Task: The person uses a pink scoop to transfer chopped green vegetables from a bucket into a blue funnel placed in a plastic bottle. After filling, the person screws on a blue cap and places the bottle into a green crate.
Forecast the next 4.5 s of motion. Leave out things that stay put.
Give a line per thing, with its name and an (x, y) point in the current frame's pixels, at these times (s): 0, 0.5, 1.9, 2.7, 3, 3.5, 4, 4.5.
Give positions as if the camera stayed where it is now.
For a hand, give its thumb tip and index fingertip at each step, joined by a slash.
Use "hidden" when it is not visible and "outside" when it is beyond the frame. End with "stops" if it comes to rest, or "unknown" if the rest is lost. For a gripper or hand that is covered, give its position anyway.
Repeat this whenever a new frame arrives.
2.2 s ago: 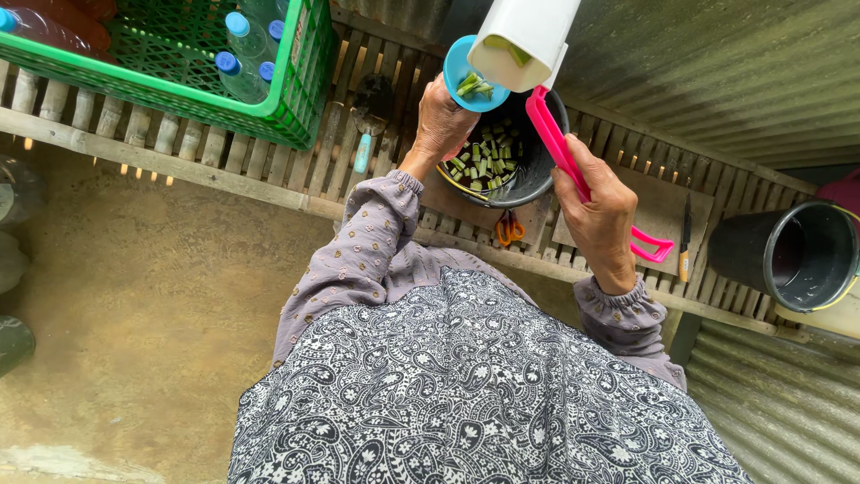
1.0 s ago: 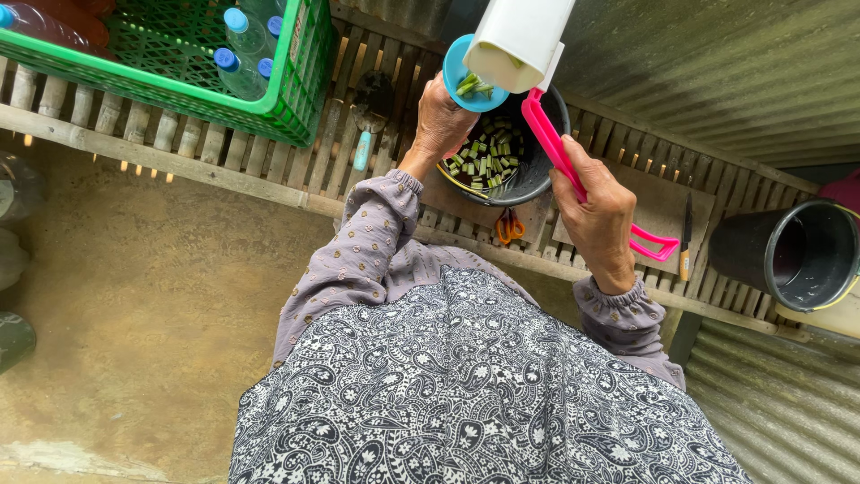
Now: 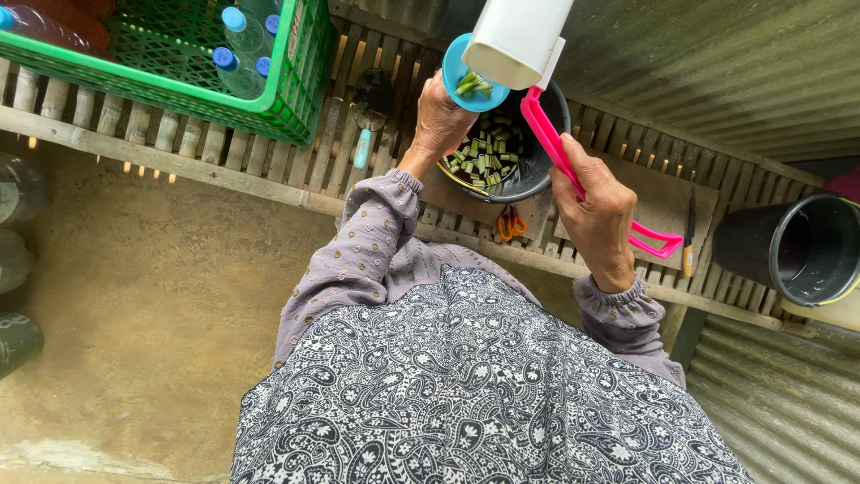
white scoop with pink handle: (533, 106) (531, 109) (487, 147) (572, 123) (562, 110) (535, 109) stops
blue plastic funnel: (473, 74) (476, 76) (449, 86) (469, 75) (474, 80) stops
left hand: (492, 95)/(483, 87) (493, 97)/(485, 90) (470, 107)/(459, 104) (482, 98)/(476, 92) stops
right hand: (553, 167)/(567, 133) (552, 167)/(564, 136) (490, 159)/(493, 160) (587, 185)/(589, 159) (578, 185)/(585, 150) (550, 176)/(568, 139) stops

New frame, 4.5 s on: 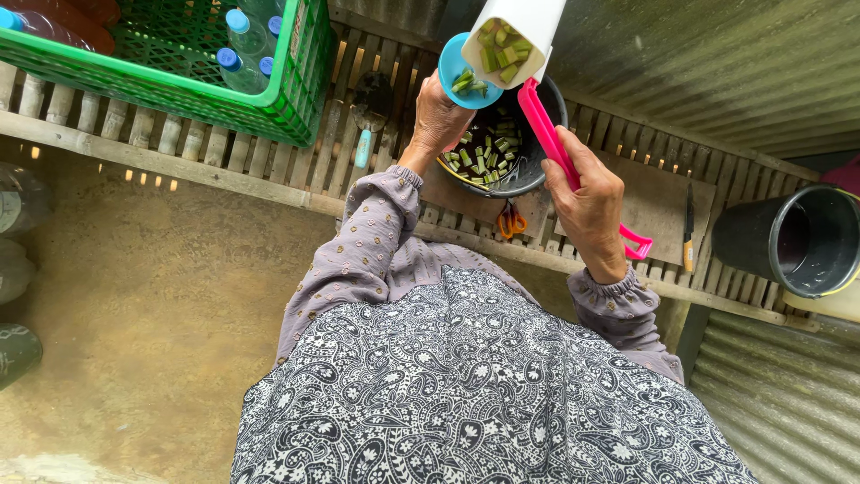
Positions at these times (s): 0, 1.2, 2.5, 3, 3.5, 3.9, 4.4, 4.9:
white scoop with pink handle: (529, 97) (531, 109) (543, 113) (540, 115) (535, 109) (540, 112) (536, 114) (531, 119)

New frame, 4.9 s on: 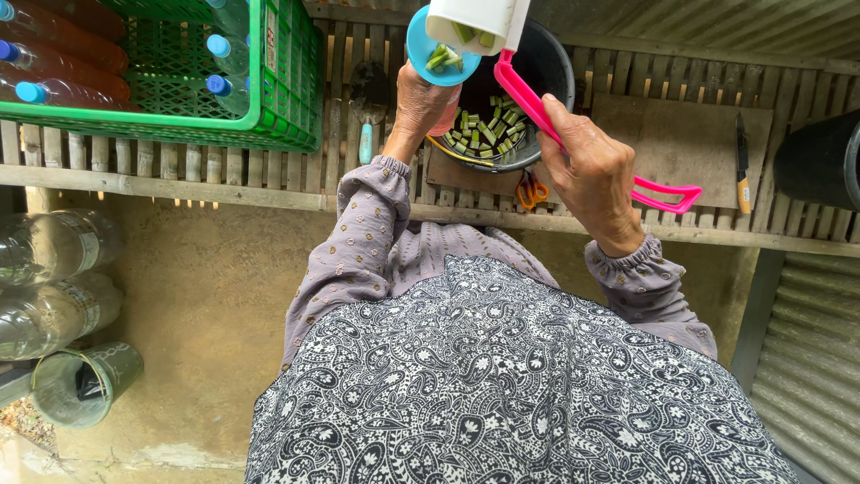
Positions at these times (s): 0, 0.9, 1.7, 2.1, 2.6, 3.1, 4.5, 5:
white scoop with pink handle: (512, 82) (508, 87) (492, 116) (515, 98) (561, 63) (518, 66) (512, 77) (511, 78)
right hand: (543, 132)/(547, 95) (540, 137)/(544, 102) (498, 130)/(500, 130) (531, 132)/(532, 113) (588, 143)/(595, 105) (546, 132)/(558, 87) (539, 134)/(549, 93) (539, 133)/(548, 93)

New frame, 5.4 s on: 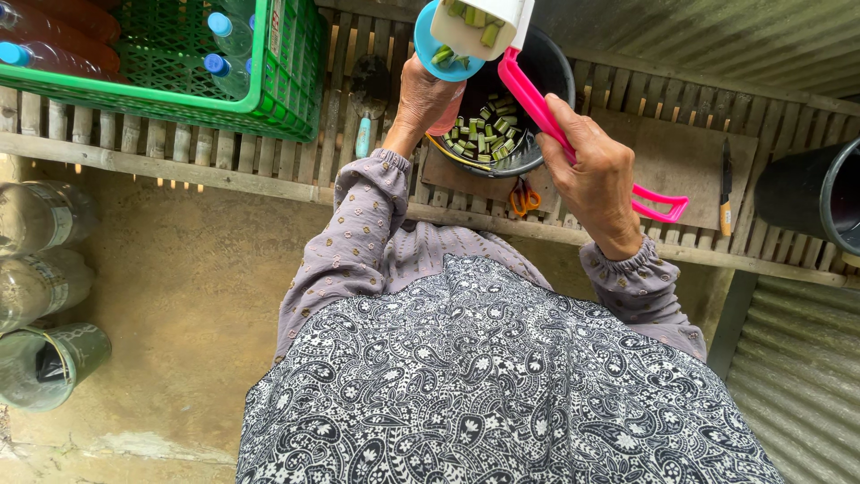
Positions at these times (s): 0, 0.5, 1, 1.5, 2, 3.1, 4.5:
white scoop with pink handle: (516, 78) (516, 79) (518, 80) (517, 82) (517, 87) (549, 85) (567, 75)
right hand: (539, 133)/(551, 95) (541, 134)/(551, 95) (543, 132)/(551, 97) (545, 136)/(550, 99) (546, 140)/(551, 104) (561, 133)/(568, 105) (592, 143)/(595, 110)

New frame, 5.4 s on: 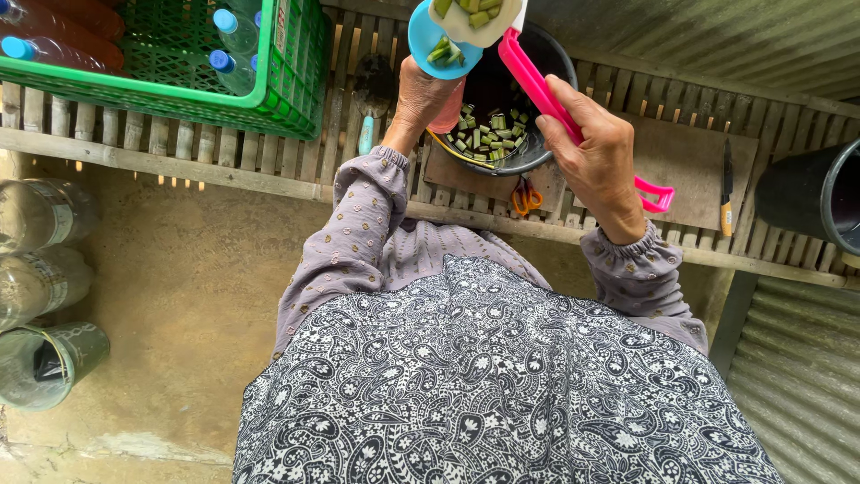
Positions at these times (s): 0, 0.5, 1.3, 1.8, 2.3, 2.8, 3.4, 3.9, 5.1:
white scoop with pink handle: (517, 62) (517, 65) (511, 70) (513, 71) (515, 73) (518, 72) (516, 77) (517, 80) (575, 58)
left hand: (470, 64)/(462, 56) (479, 67)/(470, 56) (475, 59)/(469, 52) (479, 59)/(470, 47) (488, 69)/(474, 53) (486, 69)/(474, 51) (488, 71)/(474, 52) (486, 69)/(473, 50) (471, 61)/(460, 51)
right hand: (539, 119)/(552, 78) (539, 121)/(552, 79) (536, 125)/(546, 83) (539, 124)/(546, 87) (540, 127)/(548, 88) (539, 126)/(551, 88) (543, 126)/(548, 92) (544, 129)/(548, 95) (582, 116)/(596, 80)

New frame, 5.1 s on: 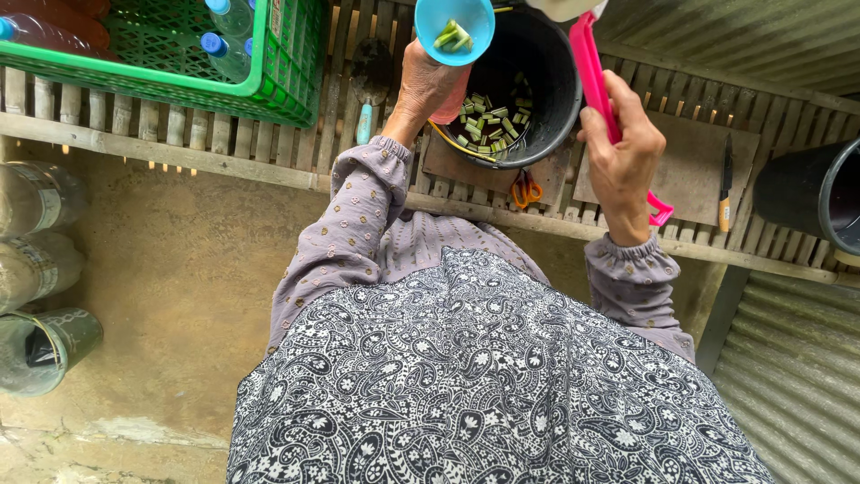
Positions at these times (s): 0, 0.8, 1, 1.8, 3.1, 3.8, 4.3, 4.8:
white scoop with pink handle: (585, 47) (502, 115) (507, 114) (544, 57) (528, 65) (523, 65) (523, 65) (554, 56)
left hand: (475, 48)/(464, 37) (463, 50)/(457, 50) (460, 46)/(457, 49) (466, 45)/(465, 46) (468, 50)/(462, 49) (486, 69)/(467, 50) (483, 64)/(468, 46) (471, 59)/(461, 47)
right hand: (589, 108)/(605, 70) (510, 125)/(511, 126) (514, 129)/(514, 116) (567, 121)/(583, 76) (553, 118)/(562, 78) (550, 119)/(556, 80) (551, 121)/(556, 81) (557, 119)/(566, 88)

